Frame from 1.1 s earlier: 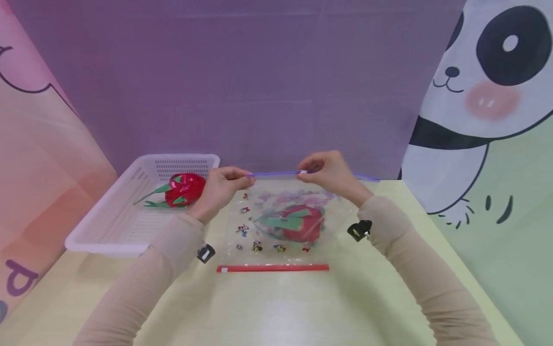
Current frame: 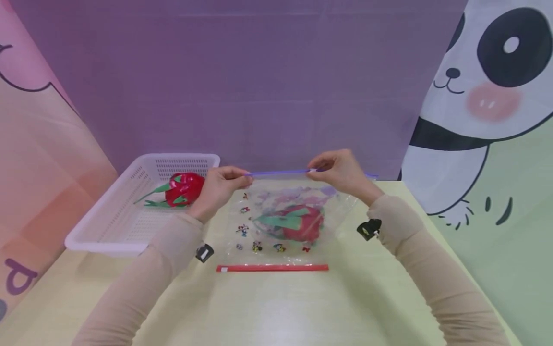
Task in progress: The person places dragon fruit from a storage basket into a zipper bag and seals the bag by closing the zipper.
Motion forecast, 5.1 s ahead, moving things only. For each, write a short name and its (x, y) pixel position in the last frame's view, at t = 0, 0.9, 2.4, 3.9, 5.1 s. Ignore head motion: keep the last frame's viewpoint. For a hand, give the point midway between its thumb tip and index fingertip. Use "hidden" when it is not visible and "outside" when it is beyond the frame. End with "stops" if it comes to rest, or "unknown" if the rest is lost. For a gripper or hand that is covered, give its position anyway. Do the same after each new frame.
right hand: (309, 173) (317, 171) (339, 172) (353, 170) (360, 168)

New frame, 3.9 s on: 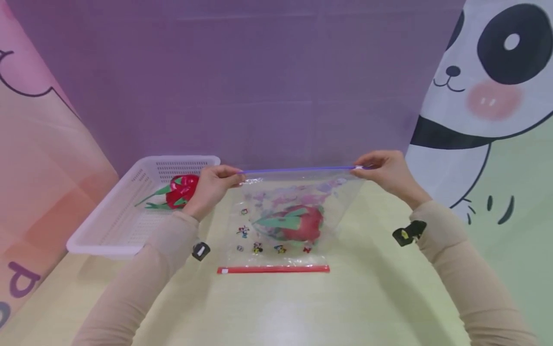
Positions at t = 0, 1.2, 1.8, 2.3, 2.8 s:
clear bag with purple zipper: (297, 199) (297, 198) (298, 199) (322, 192) (365, 173)
red dragon fruit with green leaves: (296, 223) (295, 224) (296, 223) (321, 223) (361, 196)
left hand: (245, 175) (245, 176) (247, 175) (274, 158) (322, 147)
right hand: (354, 170) (360, 168) (362, 172) (388, 158) (429, 140)

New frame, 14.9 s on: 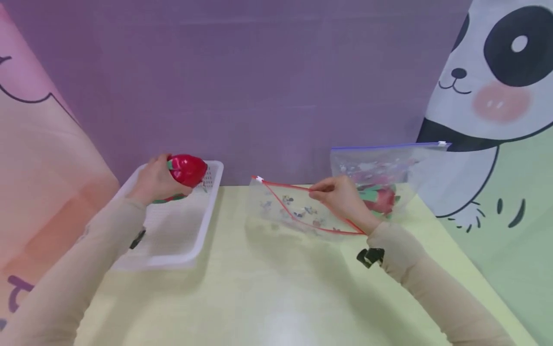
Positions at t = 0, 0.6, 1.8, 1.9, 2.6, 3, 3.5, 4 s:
cartoon-printed clear bag with red zipper: (300, 209) (297, 215) (292, 230) (293, 230) (304, 226) (304, 229) (294, 233) (298, 224)
red dragon fruit with green leaves: (185, 172) (204, 189) (259, 202) (262, 205) (279, 236) stops
left hand: (183, 174) (203, 188) (258, 202) (260, 203) (276, 233) (278, 236) (276, 226) (279, 240)
right hand: (310, 194) (303, 199) (285, 203) (286, 203) (284, 196) (282, 198) (268, 200) (277, 189)

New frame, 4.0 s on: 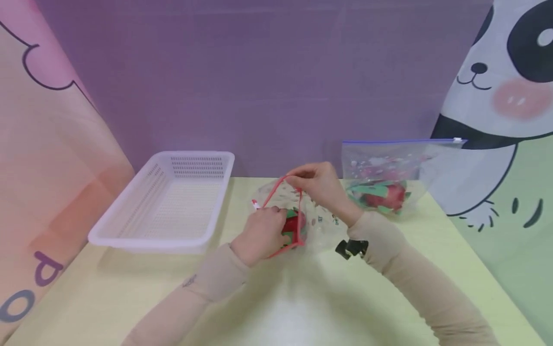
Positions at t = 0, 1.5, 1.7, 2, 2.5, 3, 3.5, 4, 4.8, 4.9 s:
cartoon-printed clear bag with red zipper: (307, 214) (296, 212) (297, 210) (300, 200) (302, 201) (299, 190) (301, 186) (300, 186) (295, 186) (295, 186)
red dragon fruit with green leaves: (292, 226) (295, 225) (298, 221) (304, 214) (307, 214) (302, 215) (303, 209) (297, 211) stops
left hand: (287, 230) (265, 203) (264, 195) (264, 181) (263, 179) (255, 152) (256, 149) (255, 151) (244, 159) (243, 159)
right hand: (287, 179) (305, 176) (316, 178) (332, 203) (342, 220) (354, 167) (352, 159) (350, 160) (345, 147) (345, 147)

